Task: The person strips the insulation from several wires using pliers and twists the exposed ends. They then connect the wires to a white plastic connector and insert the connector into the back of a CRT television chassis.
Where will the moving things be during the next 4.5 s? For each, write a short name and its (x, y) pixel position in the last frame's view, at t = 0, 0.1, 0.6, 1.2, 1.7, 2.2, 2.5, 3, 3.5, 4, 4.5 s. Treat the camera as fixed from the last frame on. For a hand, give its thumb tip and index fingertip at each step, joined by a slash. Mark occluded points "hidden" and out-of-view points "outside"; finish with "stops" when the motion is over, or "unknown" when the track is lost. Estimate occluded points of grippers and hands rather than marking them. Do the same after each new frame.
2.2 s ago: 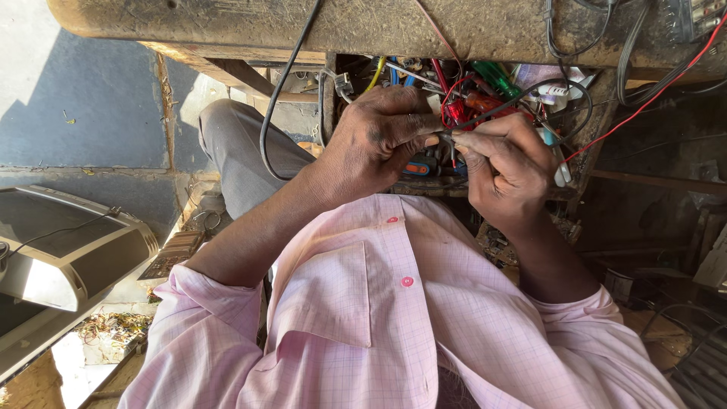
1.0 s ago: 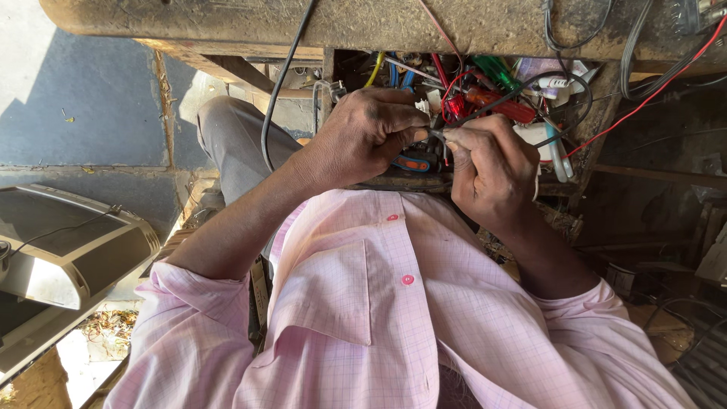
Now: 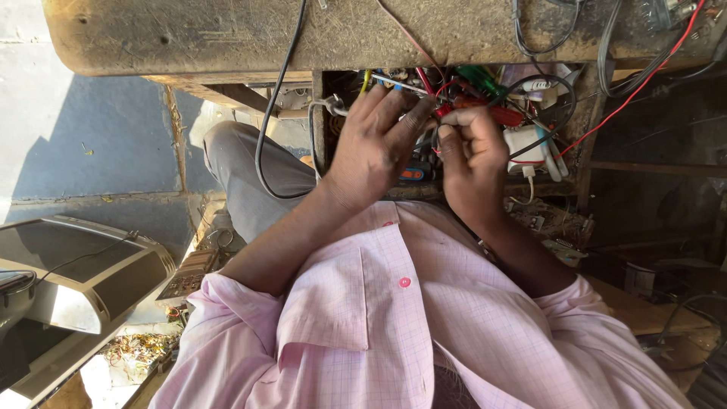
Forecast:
black cable with red and white inner wires: (437, 123) (427, 127) (447, 133) (397, 151) (372, 133) (364, 120) (361, 115) (360, 106) (351, 101) (350, 96) (338, 92)
left hand: (424, 133)/(432, 94) (427, 150)/(427, 101) (445, 222)/(442, 118) (399, 210)/(394, 153) (353, 147)/(363, 113) (351, 129)/(357, 114) (346, 123)/(350, 108) (343, 117)/(346, 99) (334, 116)/(341, 99) (334, 113)/(342, 93) (324, 107)/(334, 92)
right hand: (443, 125)/(445, 123) (437, 129)/(437, 126) (456, 128)/(452, 127) (566, 94)/(552, 101) (381, 150)/(389, 133) (371, 124)/(376, 109) (376, 126)/(377, 117) (377, 118)/(373, 109) (368, 111)/(360, 103) (367, 109)/(359, 103) (353, 109)/(349, 104)

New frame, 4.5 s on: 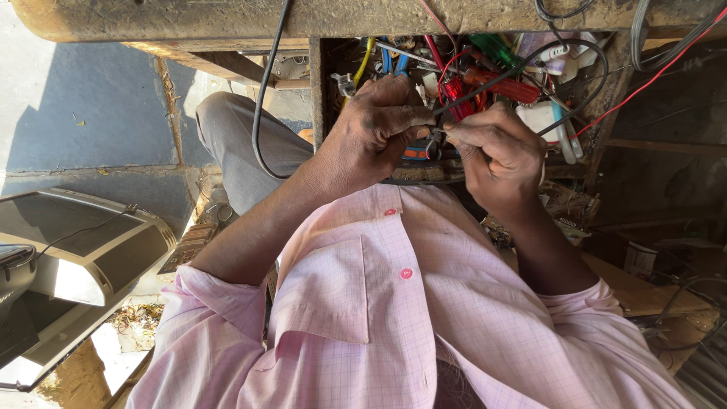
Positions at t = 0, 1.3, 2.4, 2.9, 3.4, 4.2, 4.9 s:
black cable with red and white inner wires: (441, 115) (411, 103) (399, 91) (417, 76) (429, 74) (436, 114) (415, 86)
left hand: (421, 132)/(441, 117) (398, 114)/(395, 107) (386, 100)/(387, 85) (425, 121)/(414, 31) (428, 182)/(418, 45) (424, 155)/(416, 89) (374, 93)/(379, 45)
right hand: (452, 133)/(453, 130) (428, 115)/(428, 108) (406, 96)/(409, 93) (436, 85)/(430, 84) (447, 74)/(448, 76) outside (426, 114)/(436, 93)

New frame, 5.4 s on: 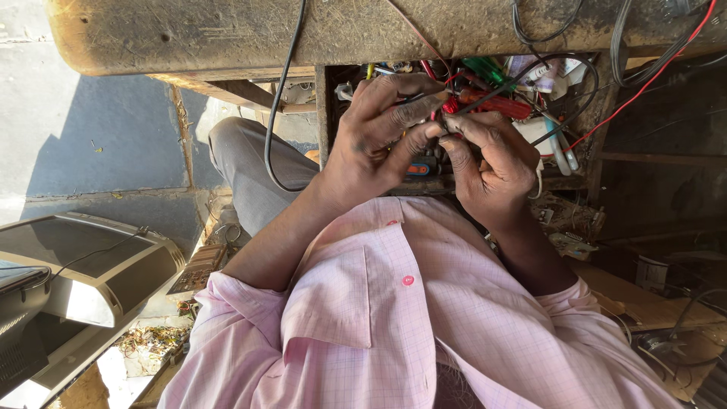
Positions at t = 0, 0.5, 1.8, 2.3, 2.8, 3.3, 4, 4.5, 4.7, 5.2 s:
black cable with red and white inner wires: (448, 117) (444, 118) (440, 117) (433, 98) (431, 112) (434, 112) (439, 107) (441, 100) (442, 98) (427, 93)
left hand: (442, 137)/(446, 96) (431, 127)/(437, 100) (421, 141)/(431, 111) (400, 106)/(399, 96) (422, 124)/(422, 112) (413, 113)/(417, 105) (431, 110)/(430, 101) (430, 113)/(435, 87) (432, 103)/(438, 98) (391, 85)/(400, 93)
right hand: (446, 136)/(454, 117) (455, 121)/(461, 115) (450, 115)/(456, 126) (471, 104)/(475, 100) (440, 111)/(448, 103) (447, 107)/(454, 108) (445, 105)/(453, 101) (449, 104)/(452, 101) (447, 108)/(452, 107) (482, 92)/(482, 95)

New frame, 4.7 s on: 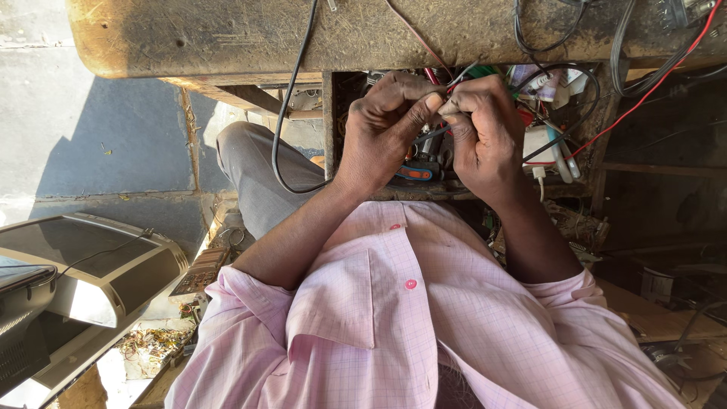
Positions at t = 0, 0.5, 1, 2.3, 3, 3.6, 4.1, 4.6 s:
black cable with red and white inner wires: (444, 95) (429, 91) (426, 95) (400, 98) (395, 116) (420, 131) (411, 157) (404, 228)
left hand: (433, 100)/(439, 96) (393, 83)/(402, 91) (407, 93)/(407, 96) (378, 111)/(379, 112) (380, 128)/(389, 134) (401, 171)/(418, 149) (373, 171)/(397, 168) (356, 213)/(380, 249)
right hand: (449, 106)/(453, 104) (484, 90)/(484, 92) (458, 110)/(461, 111) (447, 117)/(447, 89) (416, 140)/(423, 99) (437, 128)/(424, 116) (447, 151)/(435, 141) (490, 233)/(468, 247)

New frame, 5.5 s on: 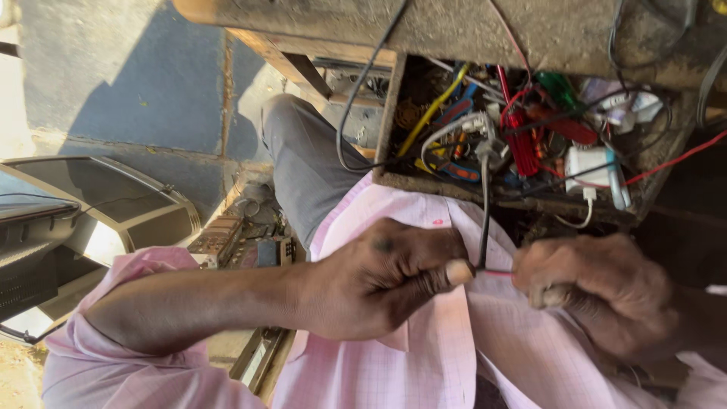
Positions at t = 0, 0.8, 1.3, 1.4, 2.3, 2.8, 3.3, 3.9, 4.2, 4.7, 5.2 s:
black cable with red and white inner wires: (483, 259) (507, 128) (488, 208) (489, 234) (457, 90) (431, 64) (421, 61) (464, 61) (482, 69) (498, 91) (506, 85)
wire stripper pliers with blue and orange handles: (454, 168) (454, 168) (454, 168) (454, 168) (454, 168) (470, 90) (544, 124) (468, 161) (489, 131) (484, 122) (489, 124)
short piece of black cable sheath: hidden hidden hidden hidden hidden hidden hidden hidden (433, 62) (446, 84) (450, 95)
left hand: (463, 280)/(438, 288) (459, 121)/(492, 128) (500, 251)/(496, 255) (504, 270)/(492, 272) (434, 69)/(452, 83) (427, 65)/(423, 61) (413, 53)/(413, 55) (444, 59)/(432, 73) (460, 72)/(463, 62) (474, 94)/(474, 74) (476, 102)/(475, 100)
right hand: (542, 304)/(535, 292) (575, 130)/(557, 124) (506, 262)/(510, 233) (504, 280)/(508, 250) (490, 122)/(487, 115) (461, 130)/(449, 111) (537, 128)/(556, 117) (459, 191)/(463, 136) (493, 149)/(464, 143) (495, 137)/(462, 124) (501, 131)/(471, 141)

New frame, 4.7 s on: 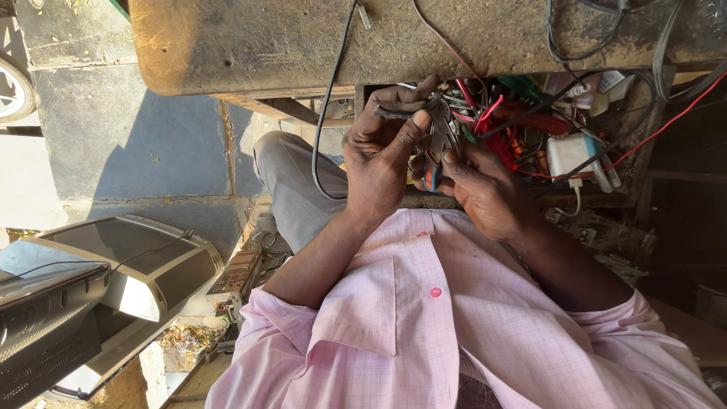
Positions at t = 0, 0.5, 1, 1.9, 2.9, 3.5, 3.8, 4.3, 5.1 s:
black cable with red and white inner wires: (443, 110) (448, 104) (452, 74) (467, 76) (458, 76) (466, 70) (464, 65) (450, 26) (440, 19)
wire stripper pliers with blue and orange handles: (441, 139) (446, 138) (557, 107) (553, 45) (560, 53) (590, 26) (582, 23) (542, 42) (514, 83)
short piece of black cable sheath: (394, 112) (399, 122) (377, 84) (120, 103) hidden hidden hidden hidden hidden
left hand: (421, 117)/(418, 99) (425, 124)/(422, 123) (401, 92)/(405, 83) (151, 114)/(105, 95) (443, 86)/(450, 83) (441, 117)/(460, 77) (474, 79)/(472, 68) (443, 32)/(441, 62) (446, 29)/(444, 22)
right hand: (454, 151)/(424, 142) (458, 144)/(434, 157) (490, 125)/(503, 119) (502, 76)/(532, 48) (496, 71)/(534, 32) (509, 61)/(551, 24) (502, 58)/(544, 24) (548, 46)/(518, 39) (504, 78)/(515, 47)

